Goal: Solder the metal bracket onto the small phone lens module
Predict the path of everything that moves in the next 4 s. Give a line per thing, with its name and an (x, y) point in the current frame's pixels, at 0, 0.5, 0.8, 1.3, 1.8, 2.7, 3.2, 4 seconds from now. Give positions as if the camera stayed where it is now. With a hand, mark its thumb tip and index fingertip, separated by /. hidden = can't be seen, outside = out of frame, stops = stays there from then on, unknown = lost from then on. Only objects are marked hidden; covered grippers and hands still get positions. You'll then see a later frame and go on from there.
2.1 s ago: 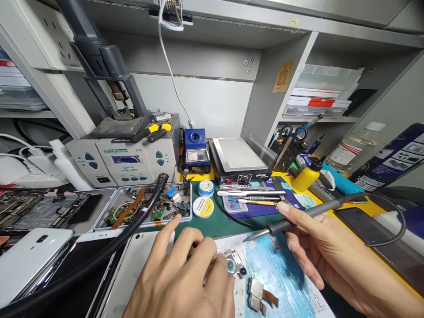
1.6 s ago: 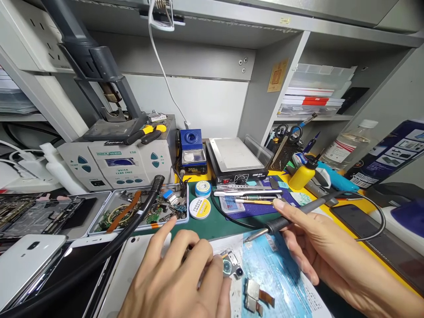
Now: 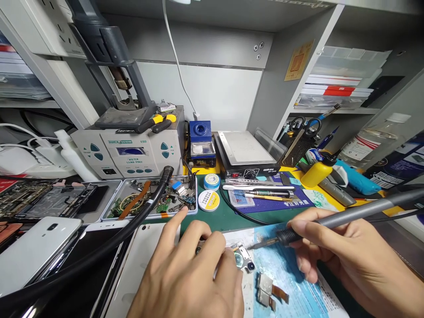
grey soldering iron: (326, 223) (331, 215) (334, 216) (341, 215) (338, 216) (328, 228) (325, 227) (353, 216)
phone lens module with metal bracket: (242, 259) (243, 260) (237, 259) (227, 250) (230, 253) (231, 264) (231, 264) (228, 258)
left hand: (232, 261)/(233, 264) (231, 261)/(233, 264) (223, 263)/(226, 265) (215, 255)/(220, 258) (216, 257)/(222, 260) (221, 268)/(219, 273) (219, 269)/(218, 271) (221, 294)/(242, 254)
right hand: (292, 225)/(296, 238) (303, 209)/(298, 235) (307, 211)/(297, 230) (307, 211)/(303, 231) (304, 213)/(303, 232) (282, 238)/(291, 252) (286, 234)/(287, 244) (317, 206)/(307, 227)

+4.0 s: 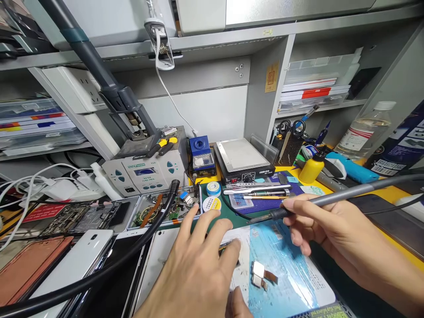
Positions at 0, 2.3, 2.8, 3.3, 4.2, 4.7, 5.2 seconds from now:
grey soldering iron: (315, 203) hidden hidden (375, 214) (353, 207) (345, 211) (351, 201)
left hand: (222, 279)/(238, 246) outside unknown

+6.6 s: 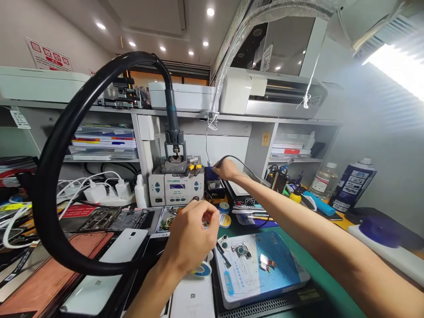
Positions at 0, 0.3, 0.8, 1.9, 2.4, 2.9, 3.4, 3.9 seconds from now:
phone lens module with metal bracket: (242, 251) (242, 251) (242, 251) (246, 241) (249, 245) (253, 242) (255, 242) (260, 246)
left hand: (216, 212)/(217, 220) (239, 257)/(237, 247) (241, 253)/(241, 252) (243, 243)/(245, 237) (243, 245)/(247, 238) (245, 248)/(254, 232) (249, 246)/(257, 234) (255, 254)/(265, 237)
right hand: (211, 170)/(213, 167) (212, 173)/(213, 170) (220, 194)/(220, 191) (261, 242)/(268, 256) (260, 251)/(267, 263) (266, 247)/(273, 263) (270, 247)/(277, 263) (275, 252)/(285, 271)

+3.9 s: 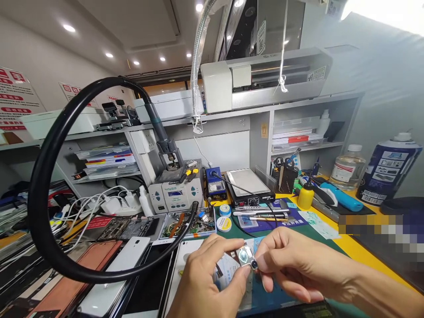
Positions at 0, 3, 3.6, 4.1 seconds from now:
phone lens module with metal bracket: (246, 256) (215, 263) (243, 241) (244, 249)
thin precision hand tool: (270, 216) (263, 213) (258, 217) (259, 217)
left hand: (237, 266)/(246, 248) (209, 275)/(203, 255) (242, 244)/(247, 237) (242, 251)/(246, 248)
right hand: (259, 265)/(268, 287) (280, 206)/(281, 215) (272, 216)/(275, 223) (270, 210)/(274, 219)

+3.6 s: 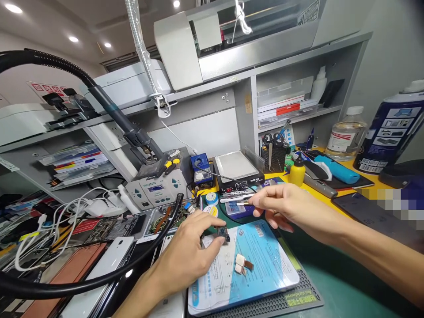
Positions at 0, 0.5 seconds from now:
left hand: (221, 237)/(228, 228) (221, 244)/(227, 240)

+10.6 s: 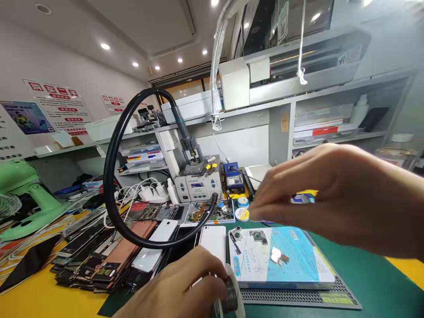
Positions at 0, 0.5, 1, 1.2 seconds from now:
spool of solder wire: hidden hidden (188, 287) (177, 239)

